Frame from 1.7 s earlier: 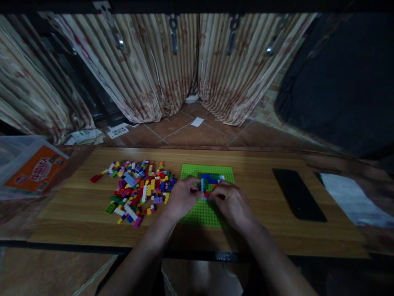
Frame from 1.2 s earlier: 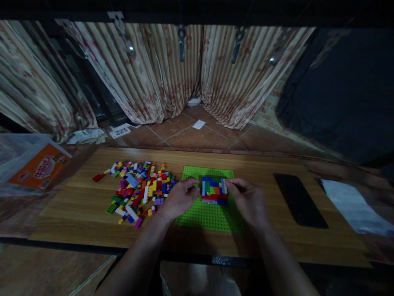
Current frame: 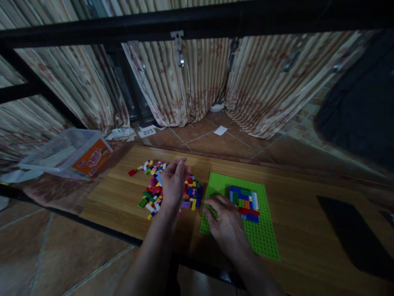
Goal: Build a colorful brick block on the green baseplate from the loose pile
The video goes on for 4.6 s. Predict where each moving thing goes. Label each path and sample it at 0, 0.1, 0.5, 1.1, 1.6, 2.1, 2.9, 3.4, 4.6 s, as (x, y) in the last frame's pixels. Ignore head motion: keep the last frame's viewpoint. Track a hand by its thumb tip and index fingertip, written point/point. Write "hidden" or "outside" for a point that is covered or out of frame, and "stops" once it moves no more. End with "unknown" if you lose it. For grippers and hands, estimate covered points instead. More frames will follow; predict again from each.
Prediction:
small blue brick: (203, 203) (203, 203) (198, 203) (224, 194) (248, 197) (235, 205) stops
left hand: (185, 160)/(188, 162) (184, 160)/(187, 162) (187, 161)/(188, 162) (202, 168)/(200, 167) (219, 186)/(222, 184) (228, 204)/(235, 205) (228, 206)/(236, 207) (229, 206)/(237, 207) (234, 204)/(239, 206)
right hand: (206, 207)/(201, 206) (202, 208)/(197, 203) (199, 207)/(195, 202) (224, 199)/(219, 191) (252, 199)/(247, 196) (241, 205)/(235, 206) stops

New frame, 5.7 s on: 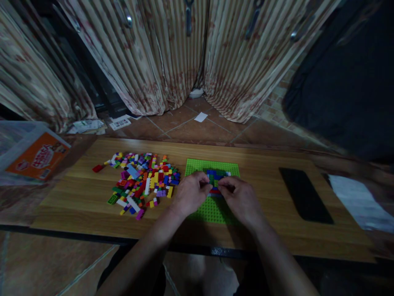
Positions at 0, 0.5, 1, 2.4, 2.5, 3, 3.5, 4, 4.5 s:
small blue brick: hidden hidden hidden (172, 185) (171, 185) (177, 178) (189, 176) (230, 178) (225, 194)
left hand: (210, 186)/(210, 186) (208, 187)/(210, 185) (207, 183)/(210, 184) (156, 151)/(159, 155) (156, 150)/(158, 155) (178, 165)/(180, 168) (190, 178)/(192, 172) (202, 180)/(205, 178) (204, 181)/(207, 180)
right hand: (221, 186)/(217, 186) (220, 187)/(216, 187) (220, 184)/(217, 184) (177, 186)/(171, 185) (177, 186)/(171, 186) (182, 181)/(177, 177) (194, 178)/(190, 174) (232, 181)/(231, 180) (230, 194)/(226, 194)

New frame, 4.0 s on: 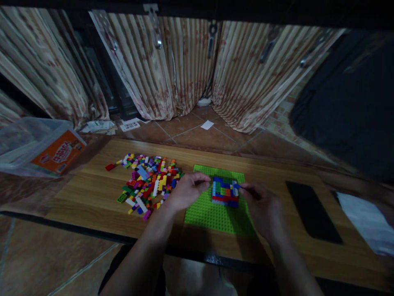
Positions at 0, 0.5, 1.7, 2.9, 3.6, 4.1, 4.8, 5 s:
small blue brick: (237, 187) (231, 202) (234, 197) stops
small red brick: hidden hidden hidden hidden hidden (185, 184) (240, 198) (236, 196)
left hand: (210, 186)/(212, 184) (211, 188)/(214, 187) (215, 195)/(216, 190) (202, 179)/(206, 174) (174, 162)/(176, 158) (178, 163)/(179, 160) (199, 175)/(203, 173) (201, 177)/(206, 175)
right hand: (240, 190)/(238, 188) (236, 202)/(232, 202) (237, 198)/(235, 196) (228, 183)/(225, 183) (186, 185)/(186, 183) (188, 185)/(185, 184) (244, 200)/(241, 197) (239, 200)/(237, 197)

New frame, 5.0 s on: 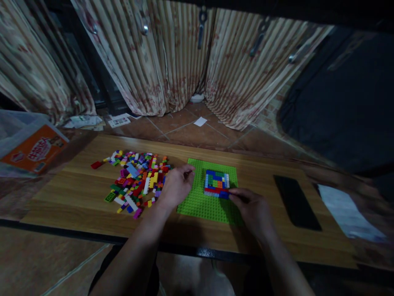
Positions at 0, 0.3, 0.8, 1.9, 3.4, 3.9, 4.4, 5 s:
green baseplate with brick structure: (211, 190) (211, 190) (211, 190) (219, 197) (218, 206) stops
small blue brick: hidden hidden hidden (173, 178) (173, 178) (165, 180) (216, 173) (227, 186)
left hand: (193, 174)/(198, 171) (193, 175)/(198, 172) (204, 187)/(206, 183) (223, 211)/(226, 208) unknown
right hand: (230, 194)/(228, 192) (229, 194)/(227, 192) (227, 194)/(229, 194) (239, 179)/(235, 178) (170, 186)/(168, 177) (164, 184)/(163, 178) (211, 178)/(214, 171) (225, 190)/(225, 183)

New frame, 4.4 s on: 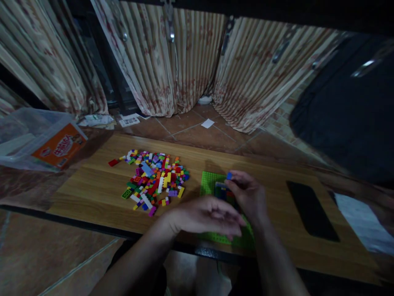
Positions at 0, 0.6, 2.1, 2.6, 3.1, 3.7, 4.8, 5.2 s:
small blue brick: (229, 176) (239, 189) stops
left hand: (239, 234)/(249, 227) (222, 185)/(223, 180) (221, 187)/(222, 181) (221, 188)/(223, 181) (220, 190)/(223, 182) stops
right hand: (226, 180)/(227, 173) (238, 193)/(238, 186) (240, 195)/(238, 186) (242, 189)/(236, 186) (242, 187)/(237, 185) (241, 188)/(236, 186) stops

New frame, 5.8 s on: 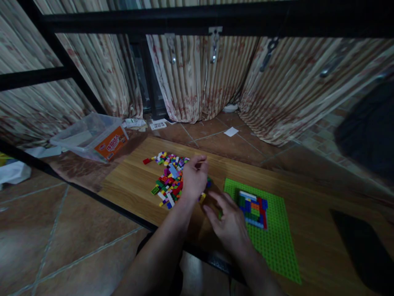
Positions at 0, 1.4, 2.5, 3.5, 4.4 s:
narrow yellow brick: (203, 197) (265, 190) (269, 210) (267, 213) (264, 213)
left hand: (207, 163)/(208, 158) (228, 183)/(230, 184) (221, 187)/(225, 193) stops
right hand: (210, 206)/(207, 193) (262, 194)/(263, 184) (271, 215)/(270, 202) (271, 211)/(271, 199) (268, 210)/(267, 201)

